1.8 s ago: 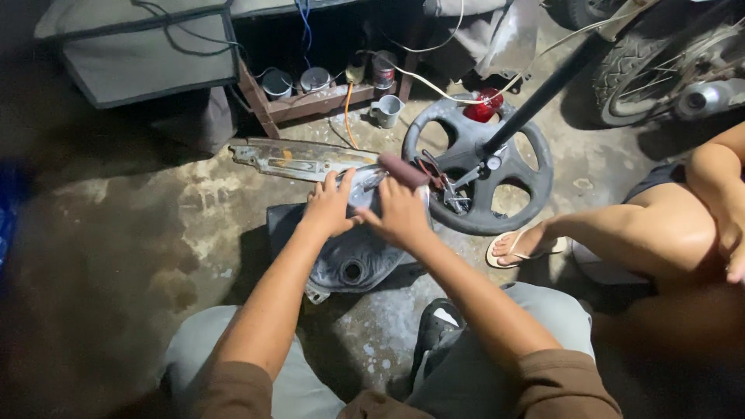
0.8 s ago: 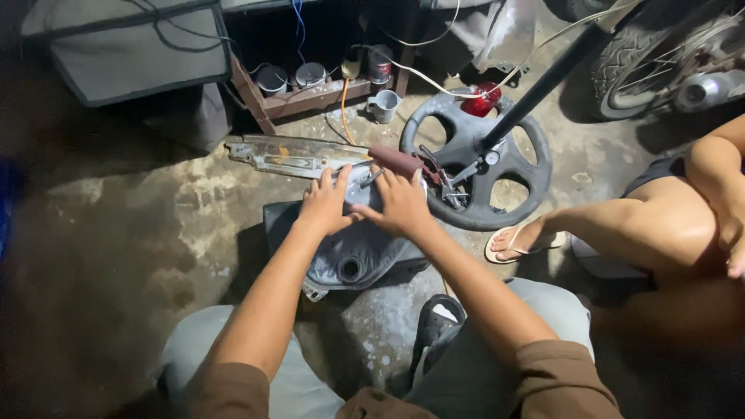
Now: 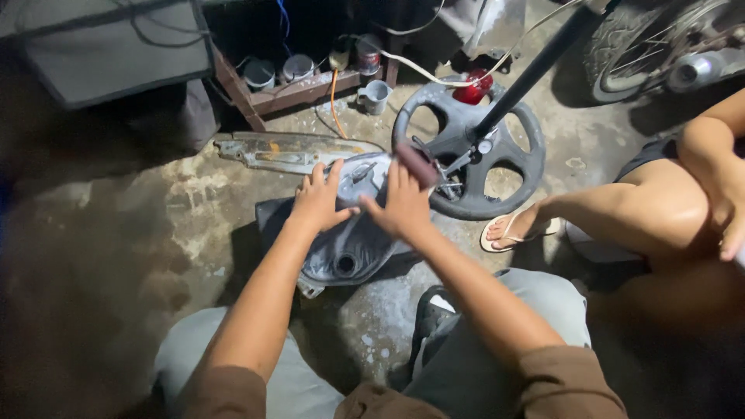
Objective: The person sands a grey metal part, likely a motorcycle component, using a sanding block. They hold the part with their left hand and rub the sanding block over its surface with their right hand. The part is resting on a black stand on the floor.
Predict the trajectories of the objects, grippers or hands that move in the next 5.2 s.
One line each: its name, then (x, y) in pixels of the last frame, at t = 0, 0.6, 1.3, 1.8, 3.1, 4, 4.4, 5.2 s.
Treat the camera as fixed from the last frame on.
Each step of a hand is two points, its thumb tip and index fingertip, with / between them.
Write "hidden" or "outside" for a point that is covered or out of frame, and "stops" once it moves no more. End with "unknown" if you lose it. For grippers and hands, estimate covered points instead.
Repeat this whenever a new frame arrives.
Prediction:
maroon sandpaper sanding block: (416, 164) (415, 185) (449, 187) (425, 178) (422, 173) (423, 182) (427, 176) (419, 200)
left hand: (352, 212)/(337, 160) (357, 210)/(339, 159) (315, 206)/(273, 180) (284, 223)/(281, 235) (357, 207)/(335, 146) (364, 204)/(338, 160) stops
right hand: (364, 194)/(394, 163) (377, 218)/(398, 181) (448, 190)/(441, 176) (419, 193)/(421, 171) (374, 203)/(403, 173) (367, 219)/(403, 178) (372, 210)/(409, 170) (356, 223)/(403, 189)

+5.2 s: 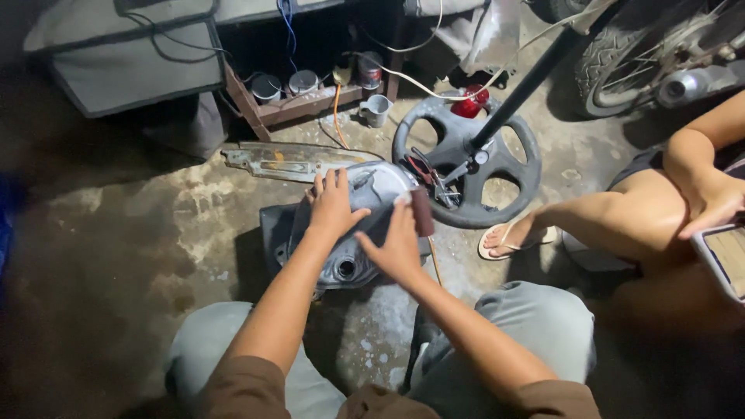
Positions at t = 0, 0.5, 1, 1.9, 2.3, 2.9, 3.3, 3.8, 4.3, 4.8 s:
maroon sandpaper sanding block: (421, 211) (425, 189) (428, 190) (423, 182) (399, 163) (426, 186) (434, 188) (431, 197) (427, 207) (426, 203)
right hand: (360, 233)/(405, 200) (417, 185)/(419, 182) (390, 204)/(414, 185) (381, 194)/(403, 178) (370, 201)/(381, 173) (405, 199)/(415, 192) (430, 201)/(434, 189) (383, 202)/(417, 187) (377, 210)/(413, 198) (375, 212)/(412, 193)

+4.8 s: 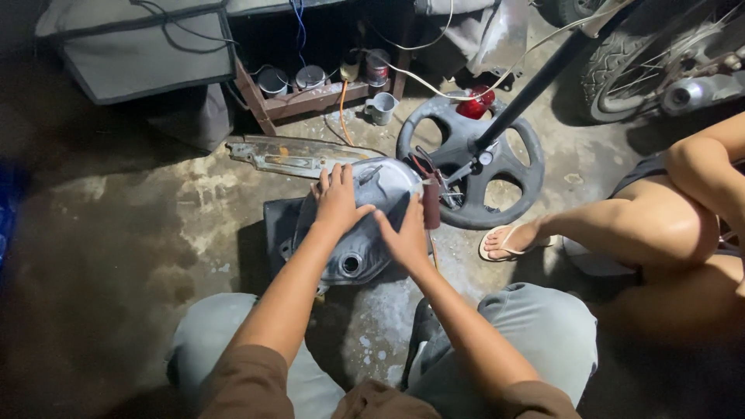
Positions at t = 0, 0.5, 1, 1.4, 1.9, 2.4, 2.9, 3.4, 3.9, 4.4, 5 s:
maroon sandpaper sanding block: (431, 203) (435, 195) (429, 201) (435, 193) (434, 194) (432, 199) (437, 190) (433, 186) (433, 198) (438, 189) (434, 182)

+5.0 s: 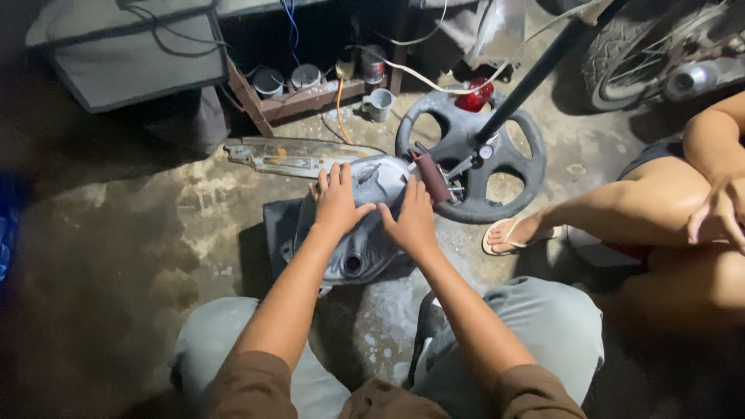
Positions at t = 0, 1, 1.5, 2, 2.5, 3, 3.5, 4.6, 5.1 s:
right hand: (376, 211)/(410, 181) (416, 216)/(418, 185) (417, 215)/(420, 184) (417, 209)/(416, 176) (420, 212)/(417, 174) (418, 213)/(411, 174) (422, 209)/(409, 170) (442, 192)/(445, 166) (441, 191)/(446, 169)

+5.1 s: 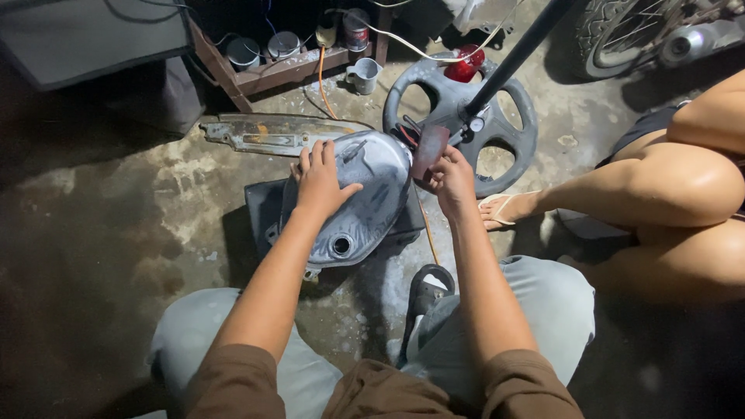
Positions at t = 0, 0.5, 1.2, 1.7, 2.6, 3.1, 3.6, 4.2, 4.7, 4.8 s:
maroon sandpaper sanding block: (430, 152) (430, 157) (422, 162) (423, 171) (422, 169) (421, 162) (421, 170) stops
right hand: (432, 169)/(438, 146) (431, 150)/(436, 149) (407, 184)/(419, 161) (389, 202)/(411, 165) (398, 189)/(406, 164) (411, 184)/(409, 156) (374, 207)/(410, 157) (376, 205)/(412, 156) (377, 208)/(406, 159) (381, 205)/(412, 160)

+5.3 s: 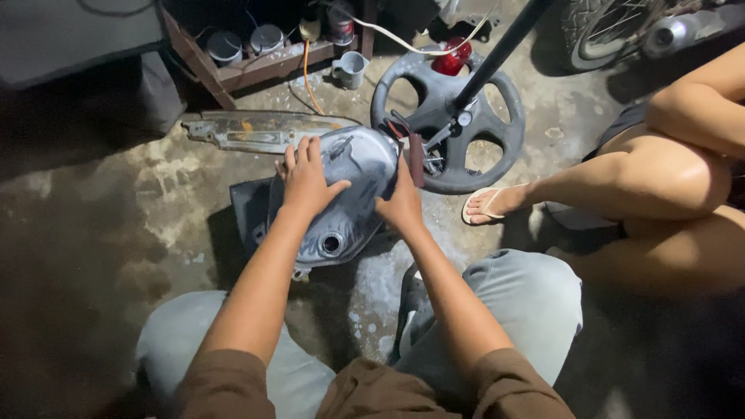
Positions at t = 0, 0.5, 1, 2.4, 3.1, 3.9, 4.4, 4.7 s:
right hand: (374, 200)/(400, 154) (385, 186)/(400, 163) (383, 184)/(402, 176) (370, 204)/(402, 167) (400, 184)/(401, 168) (394, 198)/(406, 162) stops

